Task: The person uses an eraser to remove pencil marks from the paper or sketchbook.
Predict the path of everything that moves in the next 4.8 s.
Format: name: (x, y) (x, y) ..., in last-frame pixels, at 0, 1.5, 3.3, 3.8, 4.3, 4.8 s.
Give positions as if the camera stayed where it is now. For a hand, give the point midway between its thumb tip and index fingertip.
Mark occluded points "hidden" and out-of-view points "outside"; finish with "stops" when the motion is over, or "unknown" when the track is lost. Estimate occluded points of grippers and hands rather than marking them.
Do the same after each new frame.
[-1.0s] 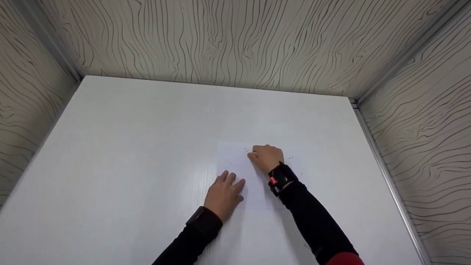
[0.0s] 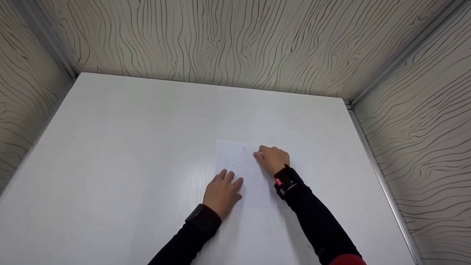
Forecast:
white sheet of paper: (259, 172) (259, 172) (259, 172) (259, 172) (257, 171) (242, 164)
small white eraser: (261, 153) (232, 154) (239, 160) (256, 166) (283, 158) (306, 157)
left hand: (246, 193) (239, 200) (239, 200) (239, 200) (235, 198) (218, 191)
right hand: (269, 161) (236, 164) (247, 168) (264, 176) (287, 168) (308, 165)

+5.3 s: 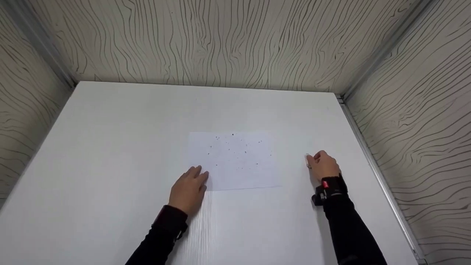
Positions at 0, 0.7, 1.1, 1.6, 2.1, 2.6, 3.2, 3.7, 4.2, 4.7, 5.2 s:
white sheet of paper: (234, 159) (234, 159) (235, 160) (234, 161) (235, 162) (235, 160) (254, 121) (273, 119) (276, 125) (274, 122) (269, 124)
left hand: (212, 186) (197, 160) (196, 159) (200, 165) (203, 164) (204, 164) (227, 139) (246, 145) (246, 150) (244, 148) (242, 150)
right hand: (316, 164) (281, 165) (275, 170) unknown

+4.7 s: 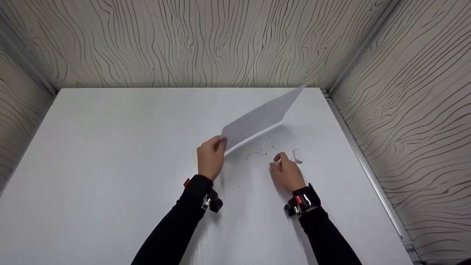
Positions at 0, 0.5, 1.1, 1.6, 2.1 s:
white sheet of paper: (260, 120) (256, 122) (253, 123) (233, 122) hidden
left hand: (232, 147) (230, 150) (223, 149) (205, 143) unknown

